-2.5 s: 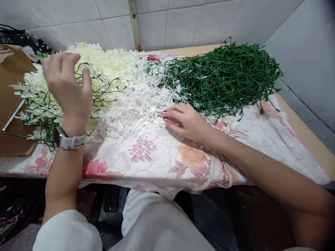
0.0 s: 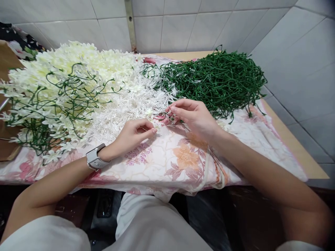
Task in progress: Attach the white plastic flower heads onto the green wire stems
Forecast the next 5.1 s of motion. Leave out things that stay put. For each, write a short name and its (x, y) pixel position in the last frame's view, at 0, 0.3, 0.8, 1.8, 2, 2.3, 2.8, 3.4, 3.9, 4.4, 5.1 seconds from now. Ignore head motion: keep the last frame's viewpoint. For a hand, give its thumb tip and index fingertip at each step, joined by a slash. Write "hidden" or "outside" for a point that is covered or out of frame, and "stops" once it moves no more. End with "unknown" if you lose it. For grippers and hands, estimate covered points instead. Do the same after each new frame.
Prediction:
white plastic flower head: (156, 126) (157, 127) (156, 127) (158, 128) (158, 126) (158, 127) (159, 127) (157, 125) (158, 127) (156, 129) (177, 90)
left hand: (156, 131)/(153, 133) (157, 131)/(153, 134) (158, 133)/(154, 135) (158, 132)/(156, 132) (156, 128)/(155, 122) (157, 130)/(156, 130) (156, 130)/(156, 128) (153, 128)/(154, 126) (153, 130)/(155, 128) (152, 131)/(153, 132) (154, 130)/(155, 126)
right hand: (171, 108)/(171, 109) (163, 127)/(163, 126) (163, 129)/(160, 131) (162, 129)/(160, 132) (163, 127)/(161, 128) (161, 129)/(161, 128) (161, 127)/(160, 127) (163, 128)/(160, 126) (163, 128)/(161, 130) (162, 130)/(159, 132) (181, 90)/(179, 93)

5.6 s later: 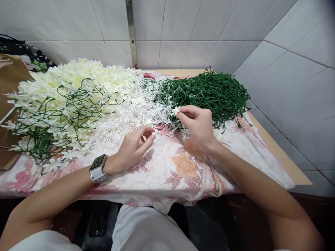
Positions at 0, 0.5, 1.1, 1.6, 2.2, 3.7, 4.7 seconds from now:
white plastic flower head: (176, 111) (162, 130) (165, 129) (167, 128) (165, 129) stops
green wire stem: hidden (155, 130) (150, 140) (149, 132) (148, 132) (145, 134) (148, 138)
left hand: (153, 137)/(155, 134) (151, 133)/(152, 126) (151, 129)/(150, 122) (151, 130)/(155, 126) (151, 130)/(155, 126) (146, 132)/(144, 137) (153, 131)/(155, 130)
right hand: (179, 113)/(177, 116) (168, 131)/(163, 134) (162, 150)/(160, 153) (171, 127)/(170, 131) (170, 130)/(169, 134) stops

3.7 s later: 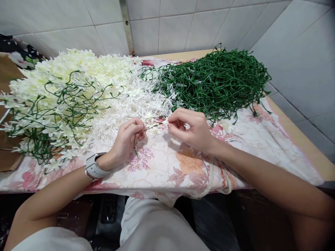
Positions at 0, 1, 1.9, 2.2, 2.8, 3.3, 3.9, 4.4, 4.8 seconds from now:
white plastic flower head: (165, 125) (165, 126) (161, 133) (164, 125) (162, 131) (162, 131) (160, 131) stops
green wire stem: (142, 130) (147, 134) (145, 145) (143, 138) (148, 133) (147, 136) (146, 146) (148, 135) (148, 135)
left hand: (143, 128)/(142, 133) (152, 126)/(154, 125) (159, 135)/(155, 132) (154, 130)/(154, 130) (156, 133)/(156, 131) (156, 135)/(157, 131) (155, 131)/(149, 116) (152, 137)/(154, 120) (151, 138)/(155, 124)
right hand: (172, 123)/(171, 129) (171, 124)/(171, 129) (164, 133)/(164, 136) (169, 127)/(169, 130) (168, 133)/(166, 136) (168, 130)/(167, 134) (168, 131)/(166, 134) (164, 134)/(163, 137) (164, 132)/(160, 135)

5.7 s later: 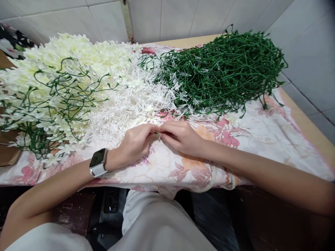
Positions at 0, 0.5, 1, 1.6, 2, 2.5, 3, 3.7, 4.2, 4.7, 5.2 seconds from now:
white plastic flower head: (159, 135) (159, 137) (161, 129) (165, 142) (169, 147) stops
green wire stem: (155, 133) (155, 130) (155, 127) (152, 138) (147, 145) stops
left hand: (151, 133)/(158, 132) (149, 135)/(157, 136) (152, 130)/(153, 115) (157, 140)/(159, 131) (158, 132)/(155, 131) (157, 131)/(156, 127) (153, 133)/(150, 133) (158, 135)/(155, 136) (159, 134)/(156, 135) (158, 132)/(155, 132) (154, 126)/(153, 125)
right hand: (162, 133)/(158, 136) (161, 135)/(163, 142) (167, 127)/(163, 131) (172, 112)/(169, 115) (164, 127)/(164, 129) (163, 126)/(162, 126) (174, 123)/(172, 123) (165, 131)/(165, 135) (164, 130)/(165, 135) (163, 131)/(166, 136) (165, 125)/(164, 125)

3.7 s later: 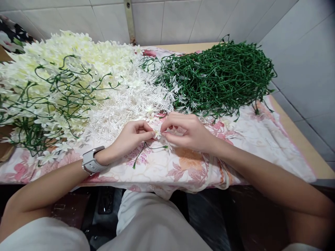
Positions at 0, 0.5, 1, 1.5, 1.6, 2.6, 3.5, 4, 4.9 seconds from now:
white plastic flower head: (169, 147) (169, 147) (169, 147) (169, 147) (169, 147) (169, 147) (169, 147) (169, 147) (158, 115)
green wire stem: (146, 144) (146, 144) (146, 144) (146, 144) (146, 144) (146, 144) (146, 144) (152, 148) (151, 126)
white plastic flower head: (158, 133) (158, 134) (158, 132) (159, 125) (158, 127) (159, 128) (162, 122) (165, 118) (165, 122)
left hand: (157, 135)/(154, 136) (158, 134)/(155, 135) (158, 132)/(154, 132) (154, 126)/(153, 125) (156, 129)/(155, 129) (155, 130)/(155, 129) (158, 151)/(165, 139) (142, 159)/(145, 171) (150, 129)/(150, 130)
right hand: (165, 132)/(164, 135) (164, 130)/(164, 135) (163, 131)/(164, 136) (164, 125)/(163, 125) (163, 128)/(162, 127) (163, 129)/(162, 131) (165, 123)/(167, 123) (167, 121)/(168, 122) (170, 125)/(170, 127)

